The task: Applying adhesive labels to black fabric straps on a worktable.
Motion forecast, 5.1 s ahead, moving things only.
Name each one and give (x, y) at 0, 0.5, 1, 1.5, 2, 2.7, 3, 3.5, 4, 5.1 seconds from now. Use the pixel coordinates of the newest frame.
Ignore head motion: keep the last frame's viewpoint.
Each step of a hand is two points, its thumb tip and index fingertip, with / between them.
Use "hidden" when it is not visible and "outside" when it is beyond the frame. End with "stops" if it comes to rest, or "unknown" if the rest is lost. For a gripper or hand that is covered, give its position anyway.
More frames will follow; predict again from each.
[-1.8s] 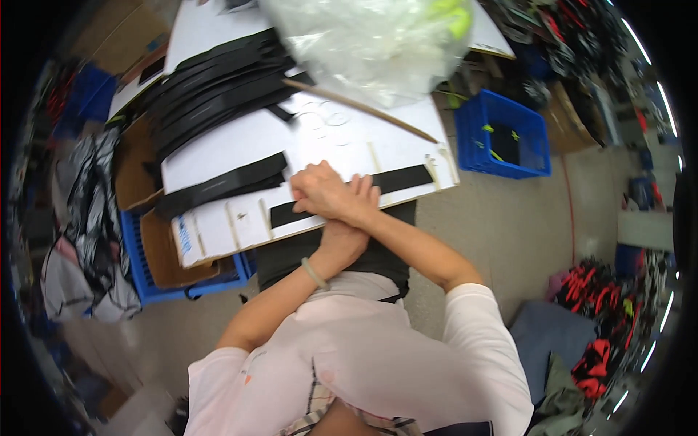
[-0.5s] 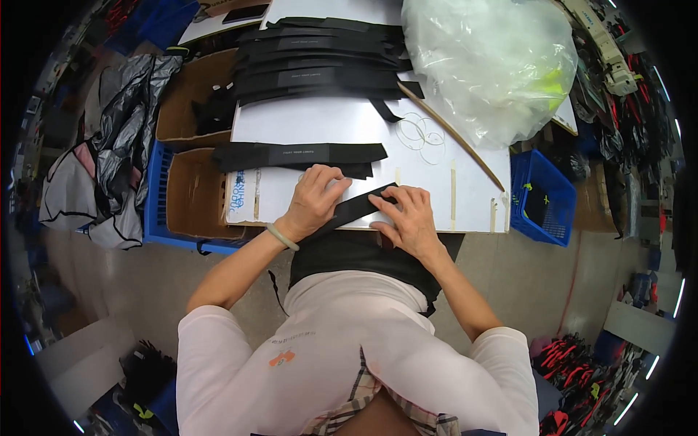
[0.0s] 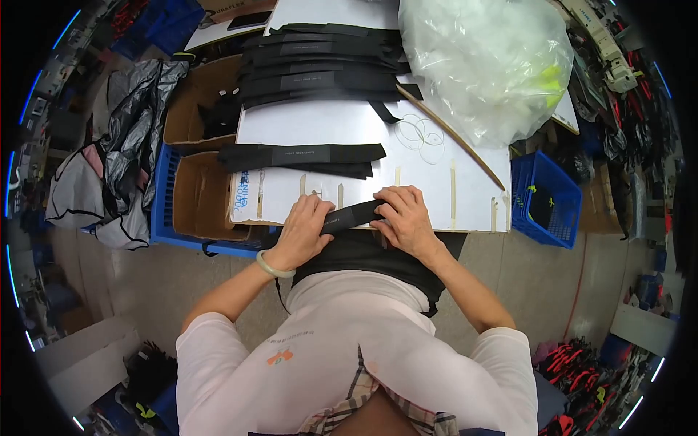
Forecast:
black fabric strap: (347, 217) (303, 155) (306, 165) (298, 163) stops
black fabric strap: (308, 80) (308, 80) (308, 80) (325, 89) (383, 133) (406, 140) (406, 144) (382, 158) (381, 156) (405, 148)
left hand: (330, 236)/(333, 211) (294, 170)/(301, 144) (313, 186)/(308, 159) (309, 96)/(312, 87) (384, 104)/(404, 106) (407, 90)/(424, 114) (427, 113)/(428, 133) (391, 112)/(392, 140) (391, 115)/(391, 139) (440, 159)/(441, 148)
right hand: (377, 223)/(380, 210) (377, 179)/(382, 161) (352, 107)/(352, 91) (346, 98)/(349, 94) (407, 166)/(412, 179) (423, 169)/(442, 154) (417, 182)/(428, 171) (457, 104)/(464, 108) (459, 98)/(465, 100) (450, 167)/(448, 172)

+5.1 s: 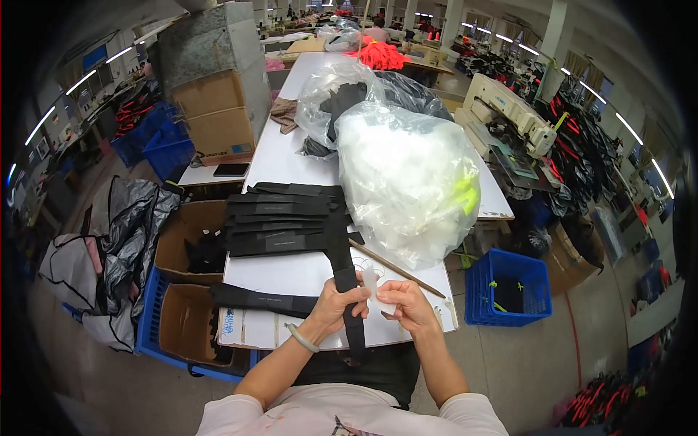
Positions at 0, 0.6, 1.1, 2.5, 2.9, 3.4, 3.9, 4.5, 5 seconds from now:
black fabric strap: (347, 286) (346, 295) (335, 294) (325, 286) (334, 291) (380, 329) stops
small translucent white label: (372, 286) (367, 295) (358, 311) hidden hidden hidden hidden hidden hidden
left hand: (370, 289)/(372, 281) (363, 281)/(368, 287) (325, 256)/(336, 272) (306, 252)/(324, 263) (351, 290)/(365, 276) (369, 360)/(380, 334) (376, 353)/(386, 331) (379, 350)/(392, 331) (378, 351)/(393, 330)
right hand: (381, 293)/(381, 297) (365, 297)/(371, 296) (358, 317)/(369, 317) (343, 327)/(344, 306) (366, 318)/(369, 311) (403, 343)/(403, 330) stops

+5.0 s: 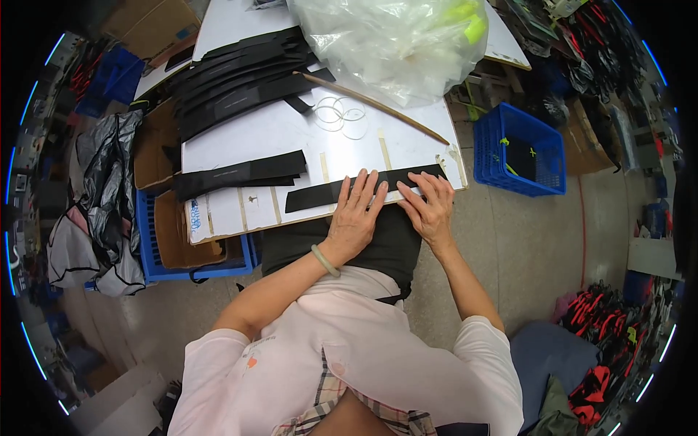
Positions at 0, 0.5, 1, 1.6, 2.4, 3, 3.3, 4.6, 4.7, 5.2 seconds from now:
black fabric strap: (366, 185) (366, 186) (362, 187) (359, 189) (364, 188) (356, 191) (320, 210) (224, 170) stops
black fabric strap: hidden hidden hidden hidden hidden hidden hidden (281, 123) (293, 124) (310, 123)
left hand: (370, 214)/(385, 187) (367, 213)/(385, 186) (381, 212)/(391, 186) (387, 216)/(395, 189) (365, 215)/(386, 187) (373, 210)/(385, 186) (335, 212)/(352, 188) (260, 94)/(284, 96) (274, 91)/(296, 104) (289, 81)/(319, 108)
right hand: (403, 204)/(402, 186) (402, 202)/(402, 187) (319, 196)/(319, 190) (312, 196)/(316, 191) (428, 181)/(437, 174) (437, 188)/(445, 181) (419, 196)/(425, 189) (323, 142)/(329, 141) (330, 146)/(338, 141) (336, 144)/(339, 140)

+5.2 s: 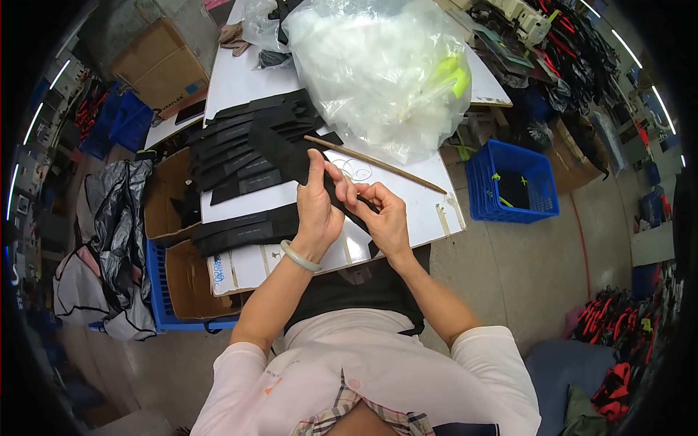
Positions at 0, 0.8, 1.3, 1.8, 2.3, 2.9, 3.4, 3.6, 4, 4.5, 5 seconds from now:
black fabric strap: (327, 187) (322, 185) (310, 196) (328, 201) (342, 192) (337, 202) (325, 204) (325, 204) (321, 201) (321, 198) (316, 202)
small translucent white label: hidden hidden (381, 148) (378, 166) (375, 191) (359, 198) (358, 226) (359, 222) (357, 217) hidden hidden
left hand: (309, 152)/(336, 175) (314, 147)/(320, 175) (313, 167)/(317, 182) (344, 183)/(345, 187) (365, 187)/(373, 180) (361, 195)/(370, 196) (304, 164)/(322, 182) (302, 167)/(322, 185) (284, 158)/(306, 176) (296, 161)/(315, 180) (286, 162)/(305, 180)
right hand: (350, 205)/(352, 201) (364, 193)/(366, 194) (384, 156)/(386, 157) (385, 129)/(389, 131) (387, 189)/(385, 191) (363, 214)/(369, 209) (365, 235)/(379, 231) (361, 230)/(377, 230) (371, 236)/(381, 228) (349, 225)/(348, 215) (340, 242)/(340, 217)

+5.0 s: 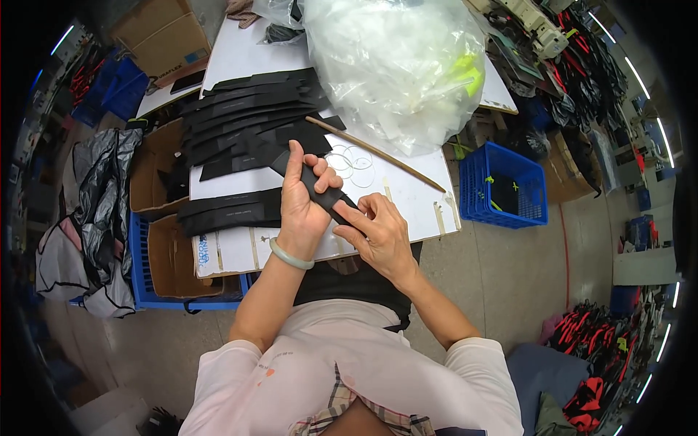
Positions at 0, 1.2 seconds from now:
black fabric strap: (316, 187) (370, 233)
left hand: (288, 142)/(307, 164) (370, 261)/(379, 232)
right hand: (338, 233)/(341, 207) (401, 250)/(401, 230)

